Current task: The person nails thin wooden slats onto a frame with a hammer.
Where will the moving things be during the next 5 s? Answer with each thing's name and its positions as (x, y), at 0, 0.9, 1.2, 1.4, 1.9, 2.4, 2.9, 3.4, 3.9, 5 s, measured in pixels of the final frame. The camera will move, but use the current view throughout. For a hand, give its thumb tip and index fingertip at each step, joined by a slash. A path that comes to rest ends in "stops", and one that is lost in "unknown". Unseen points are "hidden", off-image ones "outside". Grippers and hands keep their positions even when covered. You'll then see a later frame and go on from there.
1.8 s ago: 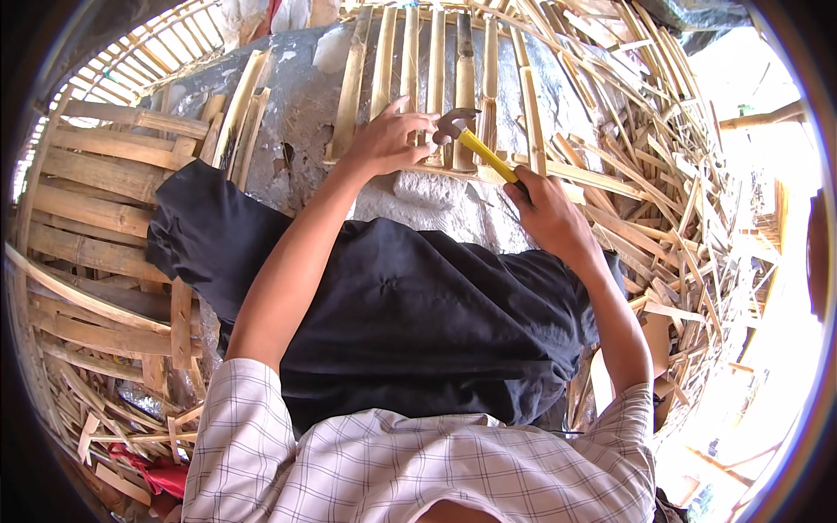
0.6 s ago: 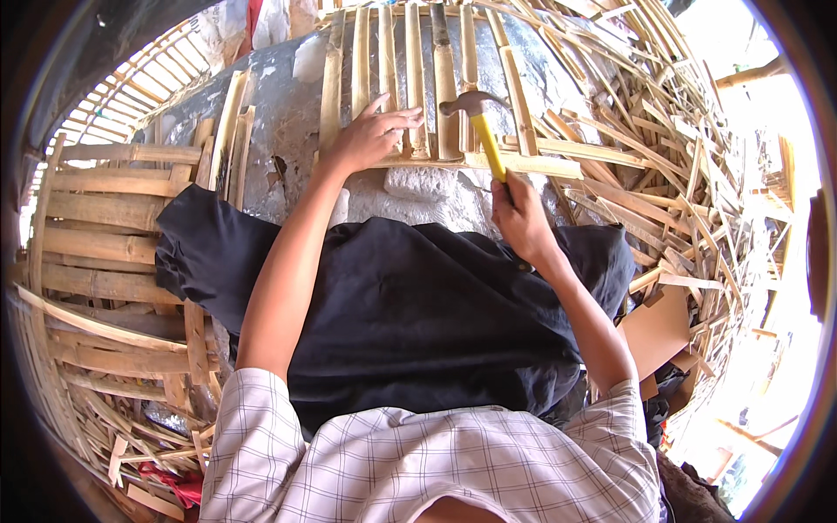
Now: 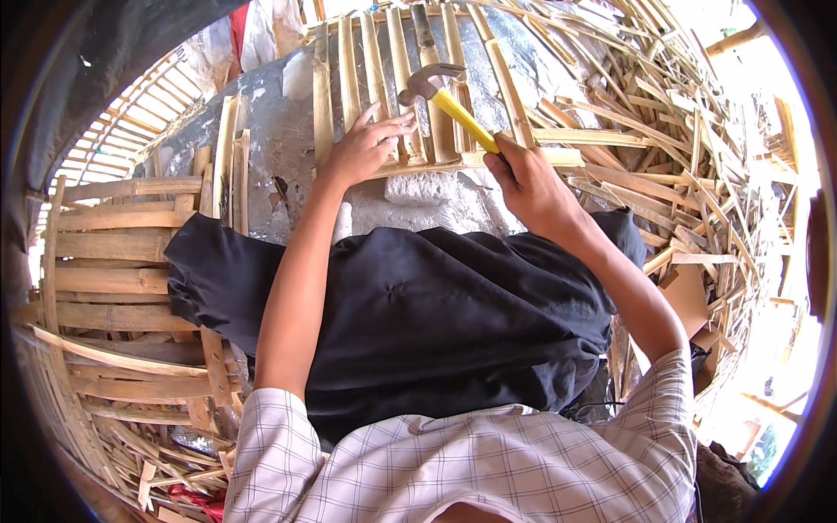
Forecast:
claw hammer with yellow and black handle: (468, 122) (467, 141) (461, 139) (462, 131) (461, 112) (456, 134) (470, 96) (471, 138) (479, 79) (481, 103)
left hand: (395, 141)/(409, 132) (410, 149)/(403, 126) (412, 148)/(401, 133) (400, 140)/(405, 126) (396, 135)/(409, 128) (390, 136)/(406, 128) stops
right hand: (488, 161)/(497, 161) (494, 167)/(507, 169) (489, 164)/(502, 165) (490, 153)/(501, 155) (485, 148)/(491, 148) (494, 153)/(498, 149) (489, 147)/(494, 148) (498, 156)/(506, 155) (497, 127)/(502, 127) (493, 149)/(502, 151)

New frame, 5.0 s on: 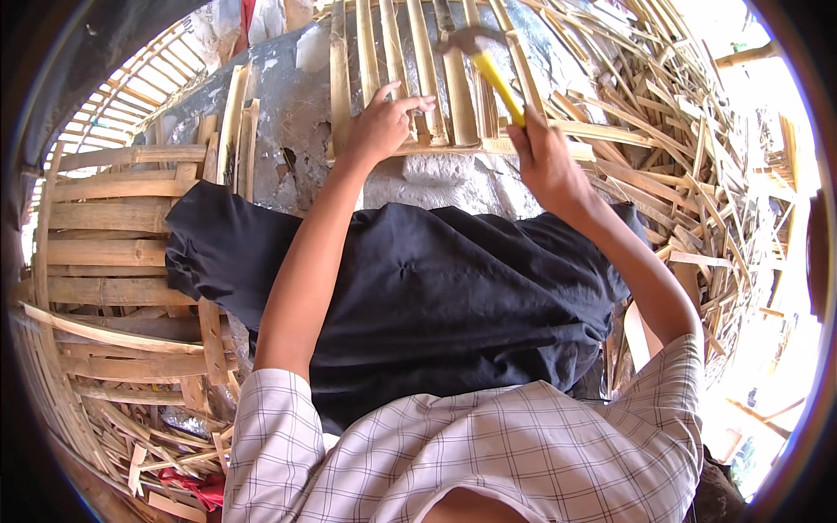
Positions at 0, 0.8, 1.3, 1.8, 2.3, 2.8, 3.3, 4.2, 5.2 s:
claw hammer with yellow and black handle: (501, 88) (478, 134) (492, 79) (484, 138) (490, 100) (492, 103) (474, 124) (480, 128) (506, 119)
left hand: (399, 114)/(422, 106) (401, 114)/(420, 104) (403, 113)/(421, 104) (403, 115)/(425, 106) (397, 116)/(421, 107) (397, 116)/(422, 106) (394, 120)/(417, 108) (402, 118)/(422, 106) (420, 143)/(421, 126)
right hand: (509, 133)/(518, 136) (512, 154)/(517, 154) (514, 126)/(521, 127) (511, 157)/(519, 153) (511, 142)/(520, 138) (514, 139)/(518, 133) (508, 152)/(515, 138) (495, 161)/(506, 166) (510, 147)/(508, 161)

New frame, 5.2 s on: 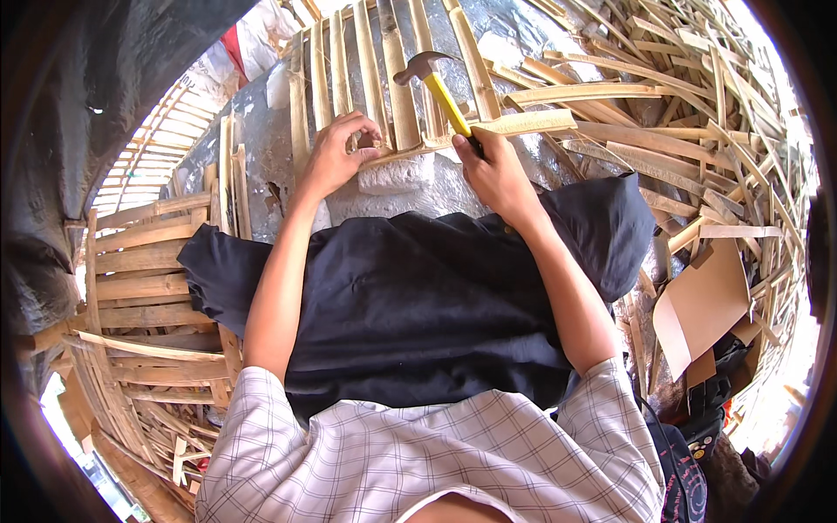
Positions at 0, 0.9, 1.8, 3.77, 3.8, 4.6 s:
claw hammer with yellow and black handle: (449, 106) (445, 110) (440, 118) (391, 142) (390, 143) (388, 159)
left hand: (378, 153)/(374, 136) (391, 153)/(380, 131) (398, 149)/(388, 130) (390, 147)/(386, 92) (389, 148)/(385, 94) (407, 156)/(381, 91)
right hand: (456, 137)/(467, 151) (453, 141)/(464, 152) (448, 147)/(461, 163) (399, 162)/(397, 180) (397, 161)/(396, 180) (394, 172)/(402, 185)

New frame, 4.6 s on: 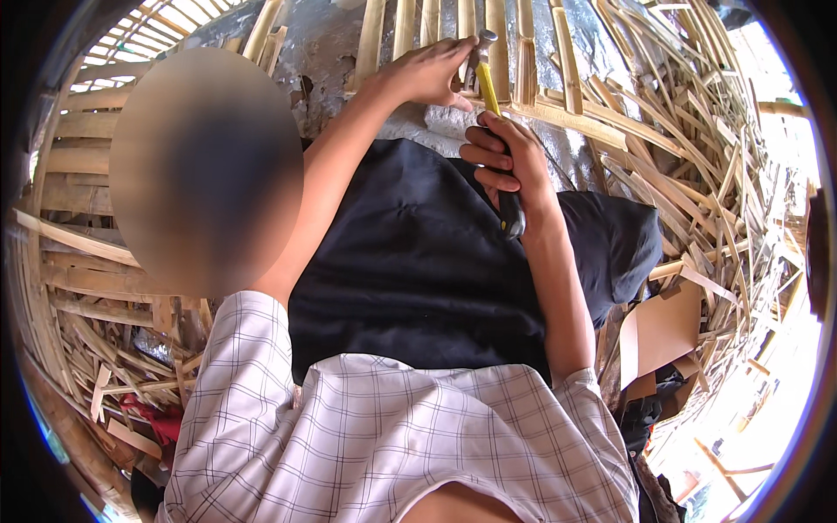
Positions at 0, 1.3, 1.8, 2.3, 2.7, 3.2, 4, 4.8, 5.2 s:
claw hammer with yellow and black handle: (490, 99) (503, 105) (510, 95) (518, 101) (526, 104) (544, 88) (539, 92) (516, 103) (536, 88)
left hand: (466, 106)/(467, 38) (468, 92)/(472, 61) (469, 80)/(468, 73) (456, 69)/(469, 59) (455, 57)/(468, 42) (443, 57)/(468, 45) (444, 57)/(476, 54) (440, 58)/(467, 49) (435, 59)/(463, 53)
right hand: (488, 114)/(494, 128) (498, 122)/(491, 146) (511, 123)/(497, 146) (510, 131)/(510, 138) (539, 140)/(546, 133) (542, 129)/(553, 122) (541, 131)/(550, 125) (532, 139)/(540, 132) (527, 135)/(540, 121)

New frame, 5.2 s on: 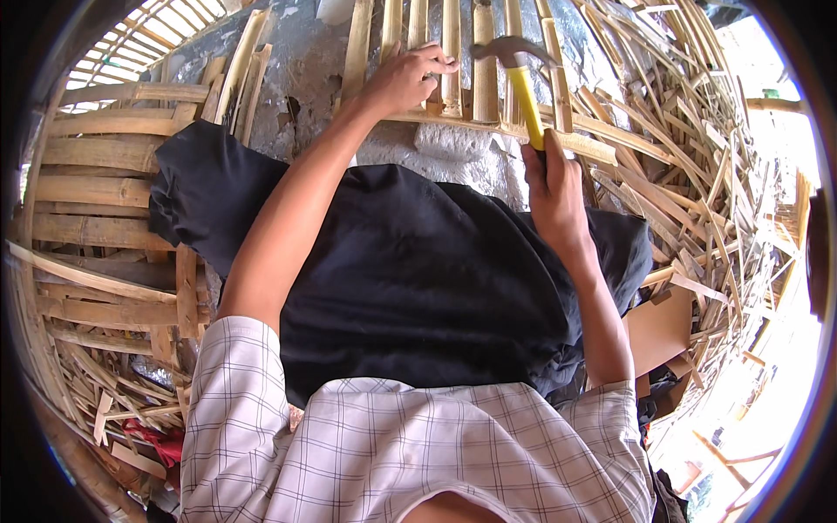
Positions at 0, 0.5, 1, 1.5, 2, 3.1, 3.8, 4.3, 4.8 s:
claw hammer with yellow and black handle: (528, 109) (507, 114) (520, 116) (560, 105) (490, 135) (560, 120) (503, 126) (492, 104) (503, 128)
left hand: (425, 76)/(454, 69) (421, 77)/(451, 69) (427, 76)/(456, 73) (420, 75)/(448, 70) (423, 74)/(453, 72) (424, 63)/(457, 65) (427, 72)/(451, 58) (428, 79)/(450, 66) (449, 74)/(447, 62)
right hand: (519, 156)/(532, 142) (524, 154)/(533, 144) (528, 156)/(544, 137) (525, 150)/(539, 137) (494, 178)/(505, 175) (519, 150)/(532, 149) (504, 152)/(522, 143) (503, 123)/(502, 123) (502, 153)/(511, 170)

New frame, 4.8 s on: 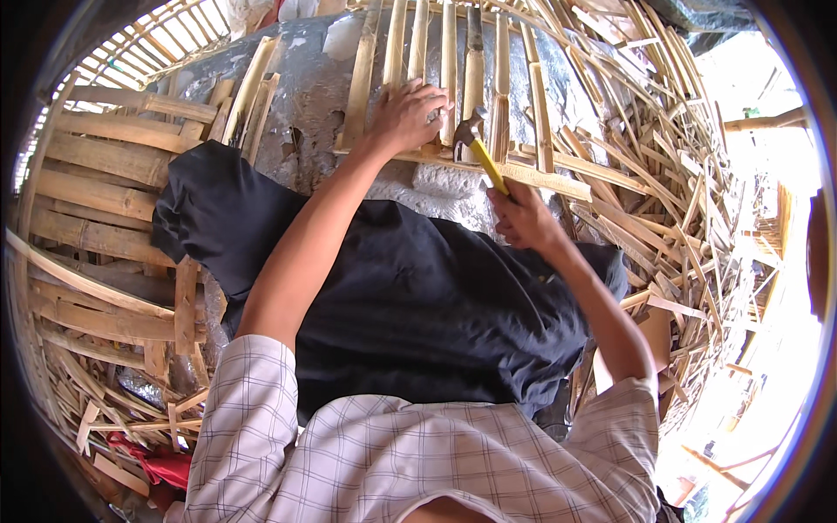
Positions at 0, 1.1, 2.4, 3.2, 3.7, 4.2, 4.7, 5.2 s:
claw hammer with yellow and black handle: (489, 167) (464, 179) (467, 151) (515, 154) (493, 178) (464, 203) (463, 211) (461, 219)
left hand: (441, 115)/(439, 103) (432, 111)/(444, 104) (434, 137)/(434, 116) (436, 146)/(430, 127) (432, 131)/(433, 120) (444, 80)/(451, 61) (447, 98)/(449, 76) (457, 84)/(450, 59)
right hand: (488, 191)/(496, 206) (457, 205)/(466, 211) (469, 187)/(477, 168) (511, 183)/(520, 173) (500, 200)/(493, 194) (470, 226)/(471, 222) (471, 232)/(469, 228) (467, 238)/(465, 233)

